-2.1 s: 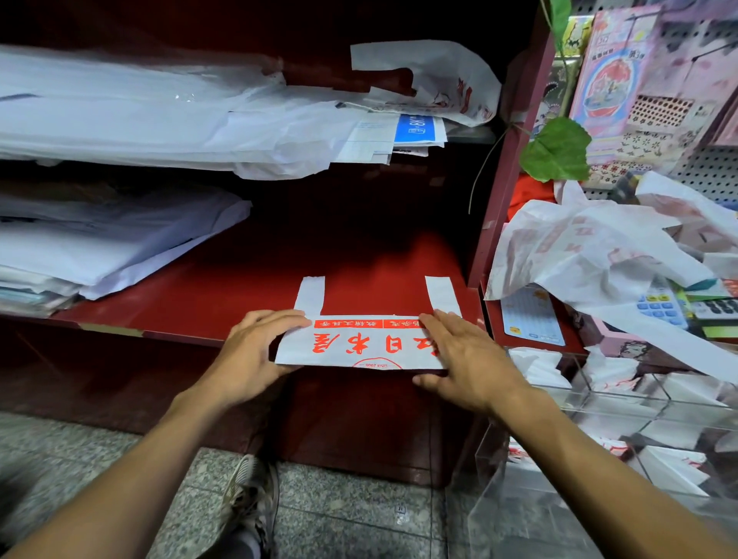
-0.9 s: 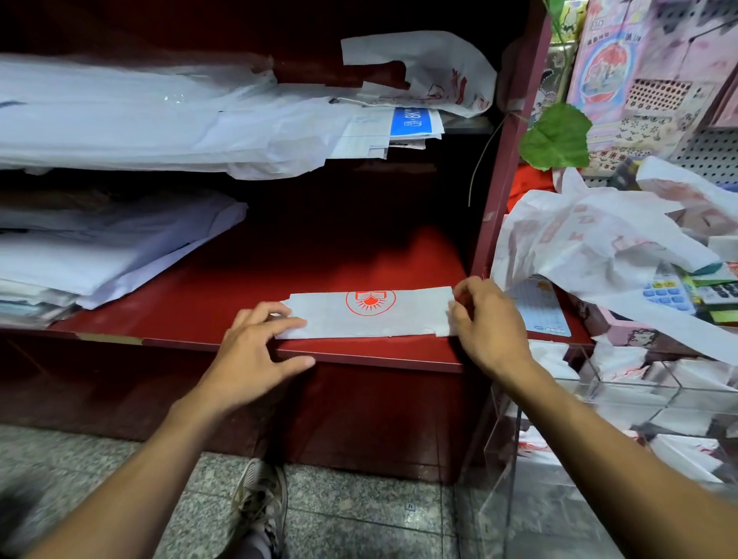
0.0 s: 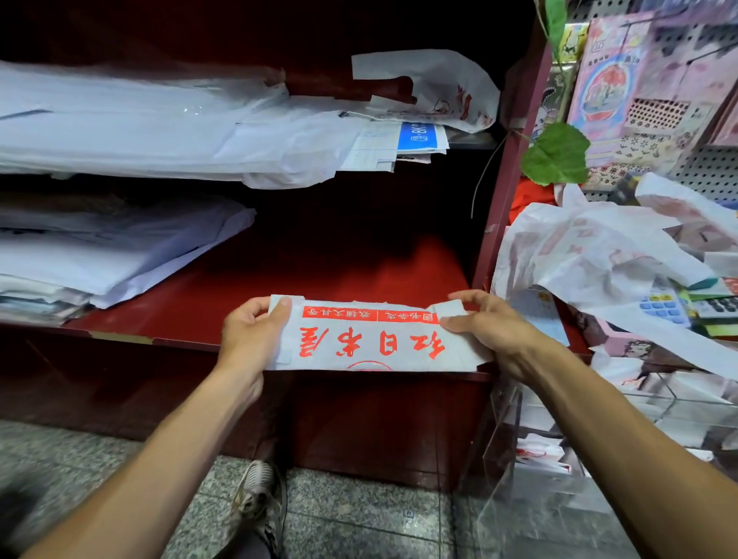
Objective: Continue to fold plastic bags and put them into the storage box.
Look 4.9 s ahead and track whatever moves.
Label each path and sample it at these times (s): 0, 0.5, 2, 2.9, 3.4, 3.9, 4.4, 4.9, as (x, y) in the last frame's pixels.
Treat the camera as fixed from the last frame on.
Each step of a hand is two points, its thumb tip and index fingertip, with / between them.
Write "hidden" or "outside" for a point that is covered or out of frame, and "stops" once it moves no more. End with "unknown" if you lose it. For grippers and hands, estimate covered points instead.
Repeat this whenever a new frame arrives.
white plastic bag with red print: (371, 337) (357, 317) (378, 308) (377, 309) (381, 324) (379, 313) (389, 310) (388, 313)
left hand: (289, 303)/(291, 305) (305, 336)/(290, 317) (355, 352)/(359, 345) (359, 333)/(355, 324) (365, 368)/(378, 354) (356, 356)/(362, 351) (357, 329)/(351, 355) (380, 353)/(382, 331)
right hand: (437, 324)/(444, 302) (439, 306)/(440, 287) (399, 342)/(405, 355) (386, 334)/(400, 309) (400, 372)/(399, 301) (399, 359)/(392, 352) (411, 323)/(431, 355) (403, 347)/(405, 328)

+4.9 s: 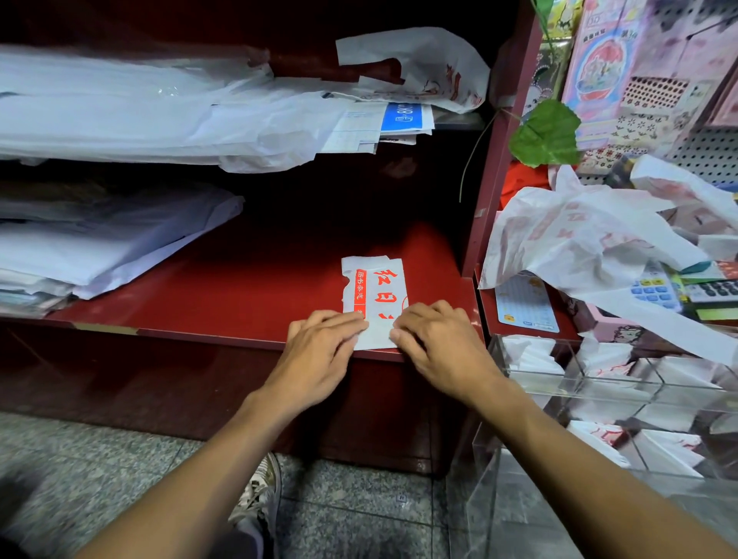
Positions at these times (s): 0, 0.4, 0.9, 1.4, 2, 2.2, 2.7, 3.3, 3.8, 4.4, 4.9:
white plastic bag with red print: (375, 301) (373, 307) (370, 308) (367, 316) (370, 319) (373, 322) (378, 330) (381, 323) (388, 344) (642, 370) (711, 449)
left hand: (366, 342)/(369, 319) (354, 341)/(359, 336) (350, 332)/(355, 317) (344, 352)/(349, 343) (348, 332)/(349, 306) (351, 333)/(364, 308) (367, 364)/(370, 314) (350, 326)/(350, 300) (382, 351)/(387, 341) (628, 401)/(624, 381) (660, 462)/(667, 416)
right hand: (390, 335)/(393, 316) (402, 341)/(394, 333) (394, 316)/(405, 315) (391, 355)/(392, 325) (393, 323)/(387, 310) (390, 334)/(384, 325) (396, 363)/(387, 305) (400, 316)/(410, 296) (393, 352)/(388, 336) (682, 364)/(683, 368) (737, 451)/outside

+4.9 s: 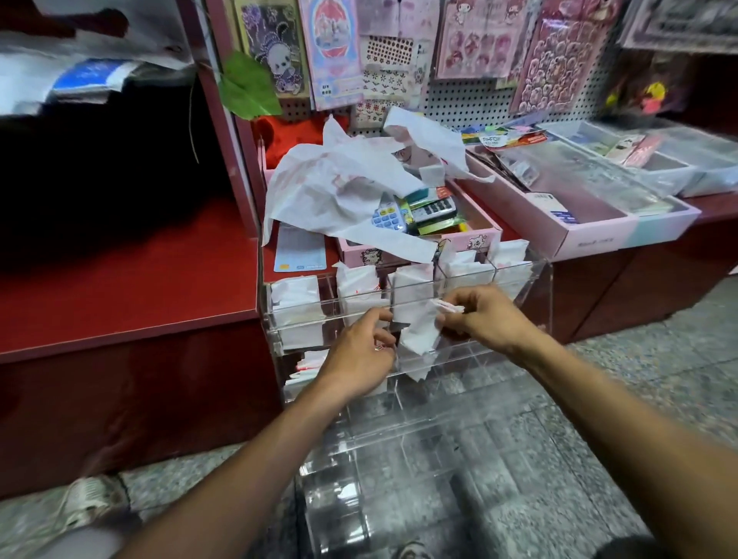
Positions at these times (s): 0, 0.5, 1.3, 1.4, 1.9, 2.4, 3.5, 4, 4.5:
white plastic bag with red print: (424, 327) (424, 312) (419, 337) stops
white plastic bag with red print: (337, 187) (337, 187) (337, 187) (337, 187) (337, 187) (325, 193) (197, 370) (125, 426) (187, 327)
left hand: (390, 348)/(396, 313) (392, 361)/(407, 321) (396, 359)/(408, 320) (397, 361)/(408, 320) (358, 315)/(376, 297) (278, 288)/(265, 238) (82, 291)/(54, 303) unknown
right hand: (439, 323)/(440, 323) (442, 301)/(439, 302) (430, 339)/(424, 339) (428, 337)/(422, 334) (404, 272)/(397, 269) (354, 256)/(343, 240) (176, 318)/(146, 245) (51, 340)/(17, 300) (181, 268)/(198, 266)

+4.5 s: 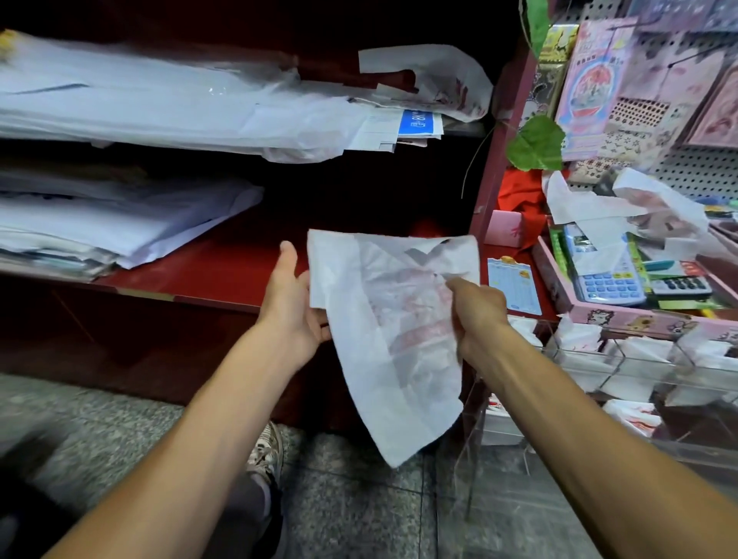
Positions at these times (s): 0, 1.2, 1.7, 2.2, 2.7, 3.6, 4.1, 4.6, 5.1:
white plastic bag with red print: (394, 328) (388, 350) (384, 336) (381, 347) (397, 351) (401, 357) (376, 344) (365, 335) (354, 317)
left hand: (296, 239)/(345, 266) (330, 314)/(326, 275) (329, 302)/(337, 243) (325, 301)/(340, 261) (341, 320)/(345, 282) (340, 283)/(333, 243) (364, 306)/(354, 310) (354, 301)/(348, 283) (345, 299)/(342, 278)
right hand: (439, 284)/(443, 284) (444, 300)/(451, 301) (456, 290)/(450, 270) (443, 291)/(442, 282) (452, 311)/(441, 289) (443, 299)/(436, 281) (425, 298)/(421, 284) (448, 289)/(442, 283) (400, 342)/(416, 326)

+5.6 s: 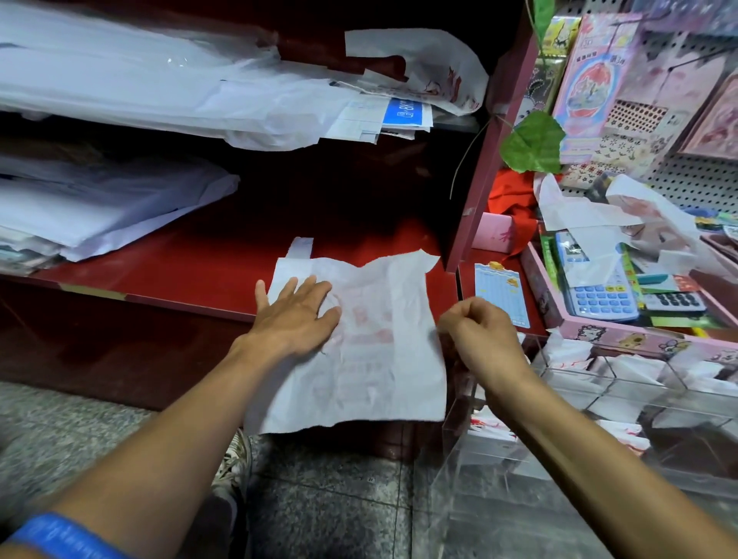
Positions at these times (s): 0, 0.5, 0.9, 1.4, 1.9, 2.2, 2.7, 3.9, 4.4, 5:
white plastic bag with red print: (357, 343) (365, 314) (344, 291) (346, 288) (347, 285) (346, 285) (347, 284) (347, 295) stops
left hand: (337, 304)/(334, 284) (342, 299)/(334, 298) (304, 290)/(301, 288) (266, 339)/(289, 305) (272, 294)/(255, 314) (272, 301)/(261, 313) (272, 299)/(261, 283) (273, 333)/(302, 293) (274, 313)/(287, 304) (288, 308)/(284, 282)
right hand: (443, 323)/(441, 318) (402, 310)/(407, 312) (377, 336)/(399, 326) (412, 329)/(405, 321) (421, 296)/(435, 322) (419, 301)/(425, 316) (420, 300)/(427, 298) (383, 347)/(388, 296) (415, 320)/(411, 309) (400, 300)/(416, 279)

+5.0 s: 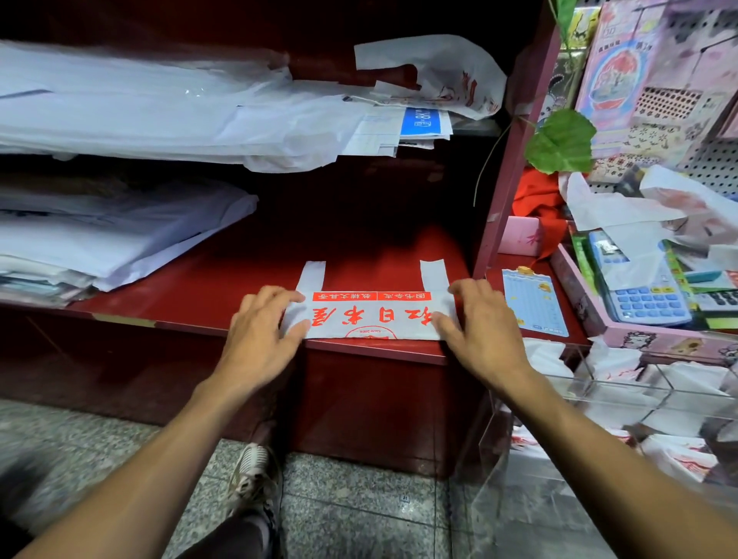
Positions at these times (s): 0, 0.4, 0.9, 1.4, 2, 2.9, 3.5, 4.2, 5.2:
white plastic bag with red print: (371, 315) (367, 330) (380, 315) (382, 314) (383, 320) (356, 299) (379, 297) (384, 303) (381, 304)
left hand: (314, 329)/(308, 302) (287, 358)/(306, 319) (295, 329)/(302, 322) (324, 344)/(318, 304) (302, 305)/(311, 302) (309, 322)/(293, 309) (375, 357)/(373, 311) (368, 350)/(372, 342) (359, 334)/(361, 310)
right hand: (428, 315)/(443, 291) (427, 365)/(422, 308) (451, 332)/(443, 321) (445, 316)/(455, 293) (452, 312)/(452, 316) (428, 303)/(428, 285) (404, 360)/(391, 323) (405, 353)/(395, 333) (402, 323)/(406, 311)

